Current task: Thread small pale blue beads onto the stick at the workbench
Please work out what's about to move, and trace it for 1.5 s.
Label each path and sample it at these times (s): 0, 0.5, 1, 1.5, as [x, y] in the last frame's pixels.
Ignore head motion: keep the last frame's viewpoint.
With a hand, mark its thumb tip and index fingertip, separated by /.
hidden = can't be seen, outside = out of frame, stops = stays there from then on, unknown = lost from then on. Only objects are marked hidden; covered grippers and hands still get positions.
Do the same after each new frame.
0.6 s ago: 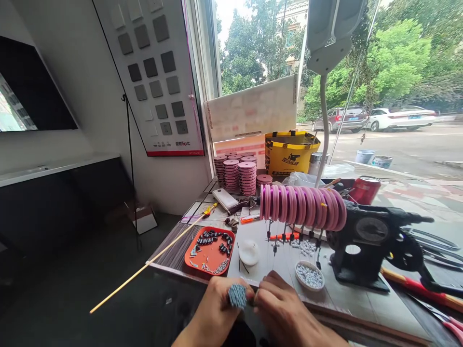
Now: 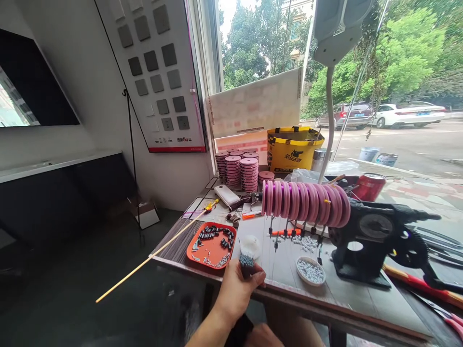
bundle of sticks tipped with pale blue beads: [247, 264] [231, 332] [231, 248] [244, 237]
left hand: [268, 273]/[261, 275] outside [248, 253]/[249, 247] [260, 241]/[257, 240]
right hand: [233, 336]/[240, 335] outside/[247, 337] [250, 328]/outside [253, 309]/[253, 320]

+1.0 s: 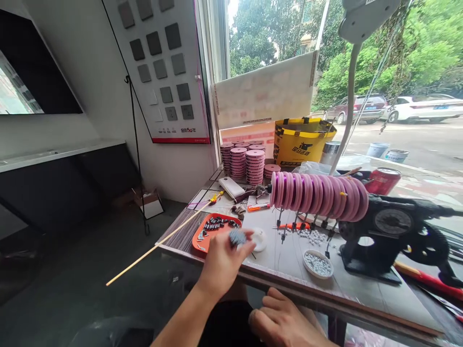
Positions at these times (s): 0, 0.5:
bundle of sticks tipped with pale blue beads: [237, 238] [250, 228]
left hand: [255, 243]/[255, 238] [267, 233]/[263, 231]
right hand: [256, 315]/[262, 333] [259, 298]/[258, 308]

